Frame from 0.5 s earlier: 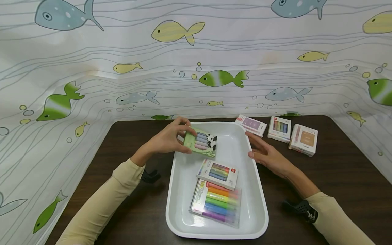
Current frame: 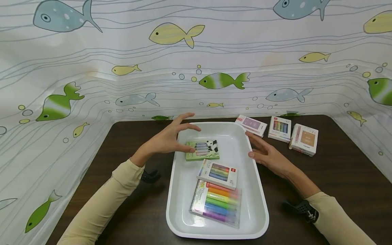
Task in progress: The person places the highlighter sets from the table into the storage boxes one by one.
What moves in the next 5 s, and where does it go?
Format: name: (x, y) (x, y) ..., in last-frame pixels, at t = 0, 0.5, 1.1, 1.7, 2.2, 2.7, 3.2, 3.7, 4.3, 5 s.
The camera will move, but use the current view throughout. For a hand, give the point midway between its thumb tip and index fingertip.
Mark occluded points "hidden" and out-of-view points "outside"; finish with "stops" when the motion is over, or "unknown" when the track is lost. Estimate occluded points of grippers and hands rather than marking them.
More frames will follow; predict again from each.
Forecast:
left hand: (194, 142) (192, 139) (181, 122) (182, 126) stops

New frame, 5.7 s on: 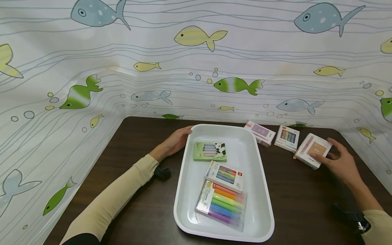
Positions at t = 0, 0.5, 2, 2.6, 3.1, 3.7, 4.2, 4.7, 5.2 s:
white box with tan panel: (313, 150) (310, 149) (256, 151) (236, 183) (233, 197) (227, 204) stops
right hand: (322, 147) (320, 143) (263, 141) (240, 168) (235, 182) (230, 191) (235, 176) (243, 173) (252, 164)

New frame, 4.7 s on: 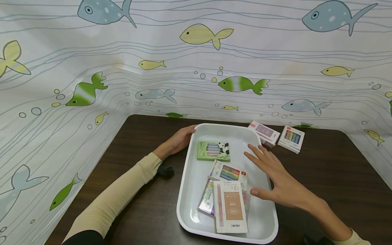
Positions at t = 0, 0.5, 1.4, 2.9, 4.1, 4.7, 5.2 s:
right hand: (247, 173) (257, 164) (269, 154) (287, 141) (295, 138) (300, 135) (303, 132)

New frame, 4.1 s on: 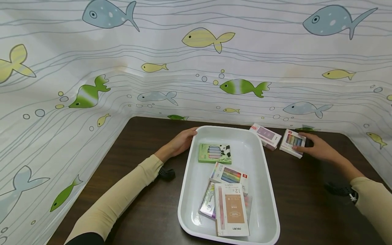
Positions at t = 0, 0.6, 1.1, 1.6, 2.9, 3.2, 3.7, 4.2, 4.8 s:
white box with rainbow highlighter window: (293, 143) (296, 142) (295, 141) (288, 137) (262, 143) (254, 147) (243, 156) stops
right hand: (297, 141) (302, 138) (304, 135) (296, 130) (265, 134) (257, 137) (246, 146) (252, 137) (272, 127)

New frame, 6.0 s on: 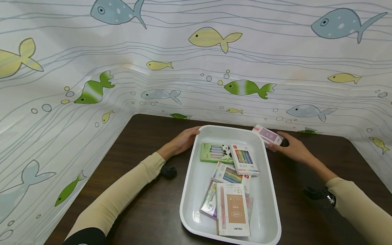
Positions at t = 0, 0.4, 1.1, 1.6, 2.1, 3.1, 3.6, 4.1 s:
white box with purple panel: (268, 135) (268, 135) (268, 133) (267, 134) (262, 133) (222, 134) (196, 141) (202, 171)
right hand: (274, 140) (272, 142) (274, 139) (277, 136) (275, 133) (244, 141) (231, 145) (227, 154)

